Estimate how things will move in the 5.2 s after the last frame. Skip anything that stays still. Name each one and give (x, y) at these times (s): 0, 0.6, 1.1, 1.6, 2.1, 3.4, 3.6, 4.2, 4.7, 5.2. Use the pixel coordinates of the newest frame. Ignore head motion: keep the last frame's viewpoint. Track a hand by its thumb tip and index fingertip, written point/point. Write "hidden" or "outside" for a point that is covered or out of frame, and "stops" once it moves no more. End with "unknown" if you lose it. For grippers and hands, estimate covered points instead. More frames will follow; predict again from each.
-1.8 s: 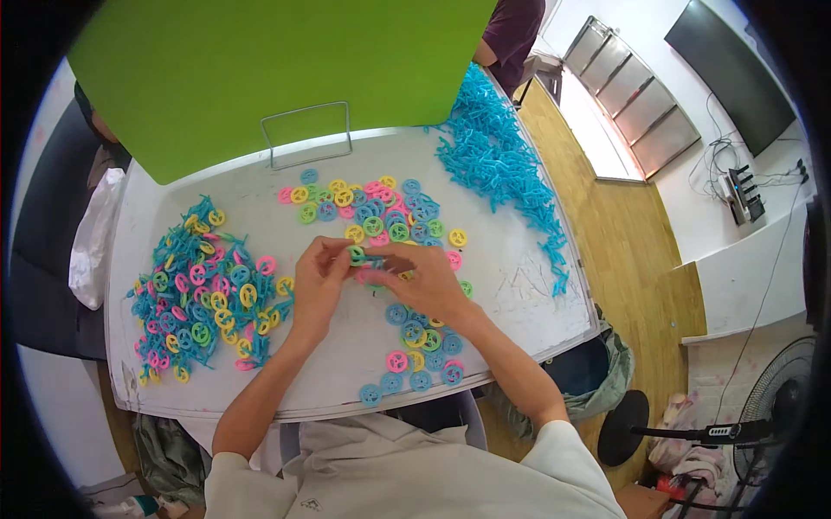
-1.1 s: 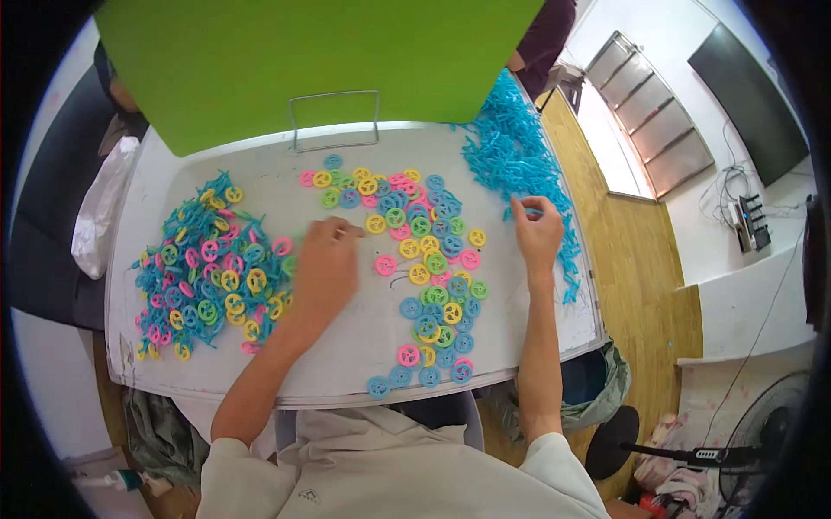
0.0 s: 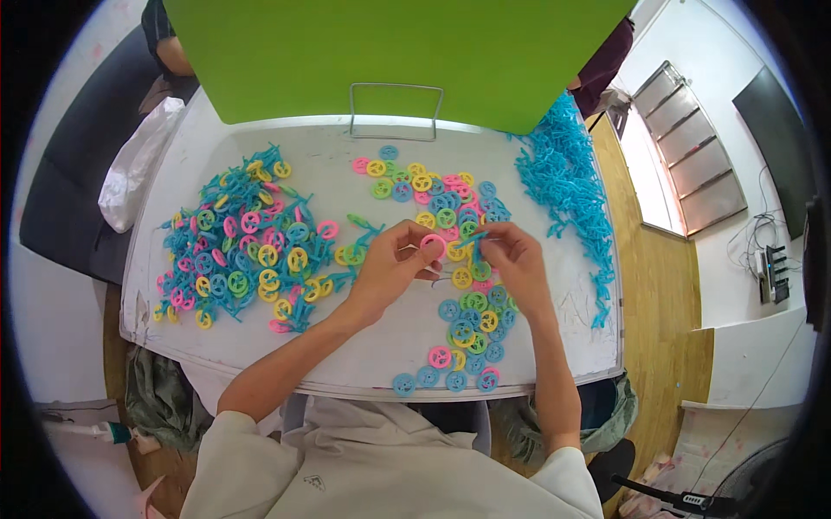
blue plastic bicycle frame: (473, 243) (440, 255) (451, 246) (444, 258) (442, 259) (454, 255) (452, 259) (445, 261) (450, 264) (498, 234)
pink plastic wheel: (432, 245) (423, 241) (424, 237) (424, 247) (423, 246) (438, 243) (439, 241) (433, 238) (446, 271) (487, 251)
left hand: (438, 244)/(443, 242) (430, 238)/(430, 239) (428, 237)/(432, 230) (428, 250)/(435, 242) (423, 253)/(428, 246) (432, 241)/(440, 235) (430, 241)/(437, 233) (424, 240)/(427, 230) (432, 244)/(441, 237) (431, 257)/(441, 244)
right hand: (488, 246)/(480, 232) (449, 259)/(447, 235) (454, 254)/(458, 236) (453, 268)/(446, 249) (448, 266)/(446, 254) (453, 251)/(458, 246) (449, 249)/(452, 249) (447, 248)/(448, 247) (464, 266)/(457, 237) (483, 235)/(485, 229)

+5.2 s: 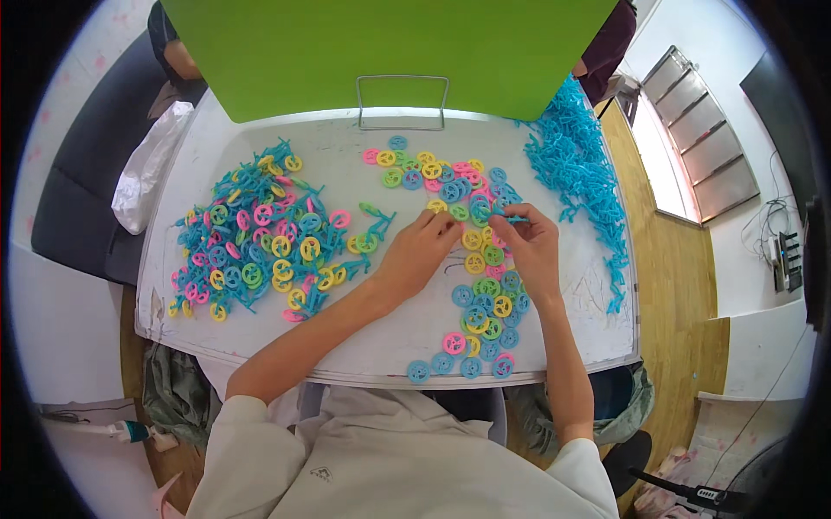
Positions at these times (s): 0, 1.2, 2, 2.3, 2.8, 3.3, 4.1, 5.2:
blue plastic bicycle frame: (510, 219) (468, 251) (476, 238) (481, 233) (421, 224) (378, 217) hidden hidden
pink plastic wheel: (500, 237) hidden (482, 263) (482, 262) (424, 248) hidden hidden hidden
pink plastic wheel: hidden (439, 240) (454, 236) (457, 229) (401, 208) hidden hidden hidden
pile of colorful plastic wheels: (478, 250) (478, 250) (478, 250) (478, 250) (478, 250) (482, 251) (460, 248) (461, 286)
left hand: (445, 245)/(454, 232) (437, 236)/(441, 234) (439, 236)/(456, 218) (443, 231)/(457, 216) (396, 210)/(411, 200) (379, 262)/(388, 228) (448, 358)/(476, 319) (457, 257)/(455, 216)
right hand: (496, 221)/(498, 215) (481, 255)/(471, 245) (473, 231)/(465, 234) (473, 229)/(467, 233) (473, 270)/(483, 235) (445, 343)/(465, 284) (468, 268)/(477, 221) (472, 262)/(482, 215)

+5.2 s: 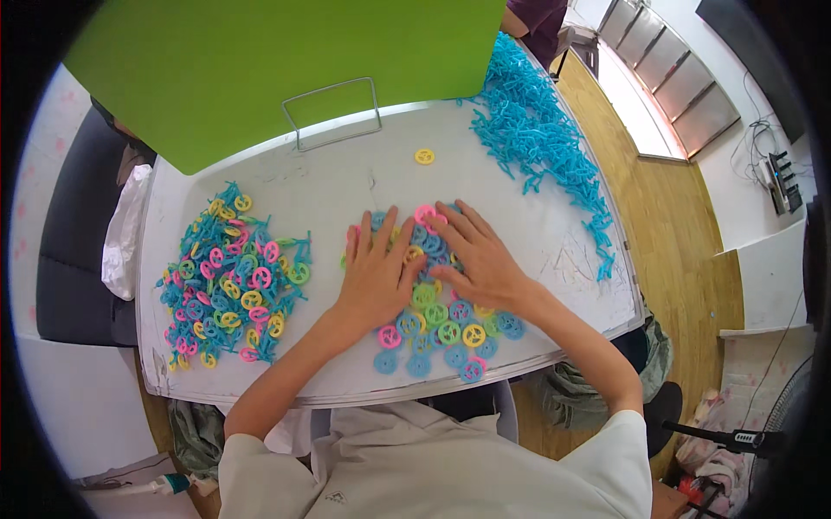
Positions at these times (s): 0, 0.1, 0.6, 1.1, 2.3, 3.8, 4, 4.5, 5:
yellow plastic wheel: (425, 157) (425, 157) (434, 213) stops
blue plastic bicycle frame: hidden hidden hidden (527, 198) (417, 226) (413, 237) (413, 236) (408, 235) (421, 212)
blue plastic wheel: hidden hidden hidden (483, 326) (388, 236) (396, 240) (396, 239) (392, 234) (421, 233)
left hand: (420, 258)/(409, 217) (424, 265)/(412, 219) (484, 371)/(502, 340) (466, 355)/(481, 338) (386, 236)/(388, 233) (387, 239)/(397, 219) (386, 237)/(396, 218) (382, 233)/(393, 216) (392, 264)/(385, 247)
right hand: (436, 260)/(435, 209) (434, 250)/(434, 200) (451, 236)/(441, 212) (524, 204)/(524, 191) (412, 230)/(412, 223) (414, 241)/(416, 233) (410, 238)/(414, 235) (409, 239)/(411, 230) (429, 229)/(420, 206)

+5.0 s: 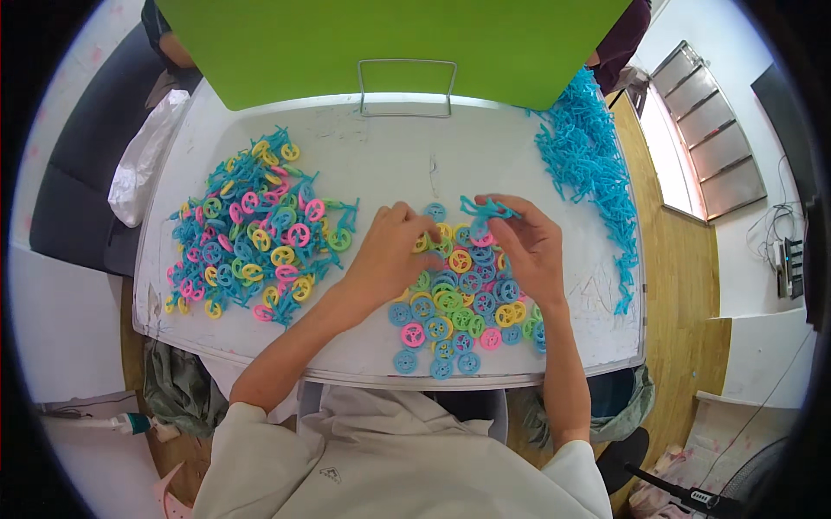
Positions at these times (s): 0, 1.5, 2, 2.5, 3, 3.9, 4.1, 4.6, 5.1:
blue plastic bicycle frame: (488, 209) (478, 224) (483, 227) (359, 179) (331, 185) (345, 178) stops
blue plastic wheel: (479, 228) hidden (503, 242) (359, 201) (336, 203) hidden hidden hidden hidden
blue plastic wheel: hidden (450, 226) (453, 224) hidden hidden (322, 175) stops
blue plastic bicycle frame: hidden hidden hidden hidden (611, 206) (492, 209) (480, 211) (461, 223) (469, 216)
blue plastic wheel: hidden hidden hidden hidden hidden (456, 202) (448, 213) (436, 210) (445, 216)
left hand: (435, 251)/(432, 233) (430, 224)/(448, 207) (440, 220)/(453, 205) (343, 171)/(352, 166) (314, 177)/(321, 170) (451, 200)/(461, 194) (447, 208)/(452, 208) (433, 207)/(436, 205) (435, 215)/(444, 211)
right hand: (488, 226)/(485, 202) (468, 220)/(461, 225) (475, 225)/(480, 224) (562, 193)/(577, 180) (600, 191)/(608, 193) (520, 198)/(499, 200) (501, 200)/(478, 205) (466, 231)/(466, 219) (465, 226)/(465, 220)

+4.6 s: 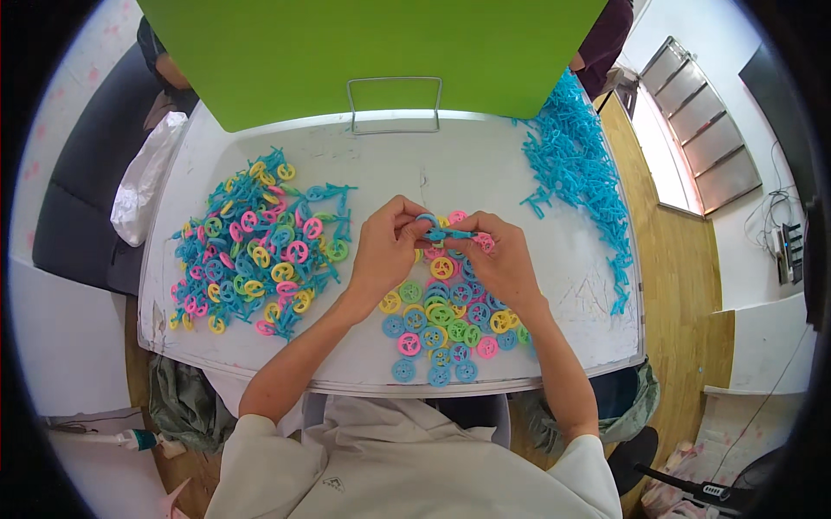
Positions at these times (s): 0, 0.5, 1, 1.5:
blue plastic bicycle frame: (451, 234) (458, 227) (468, 230) (464, 219)
blue plastic wheel: (426, 223) (435, 228) (447, 232) (436, 222)
left hand: (423, 220)/(426, 218) (426, 228)/(434, 223) (434, 231)/(444, 225) (424, 222)/(433, 215)
right hand: (455, 242)/(455, 229) (454, 236)/(455, 231) (465, 229)/(460, 230) (461, 224)/(467, 212)

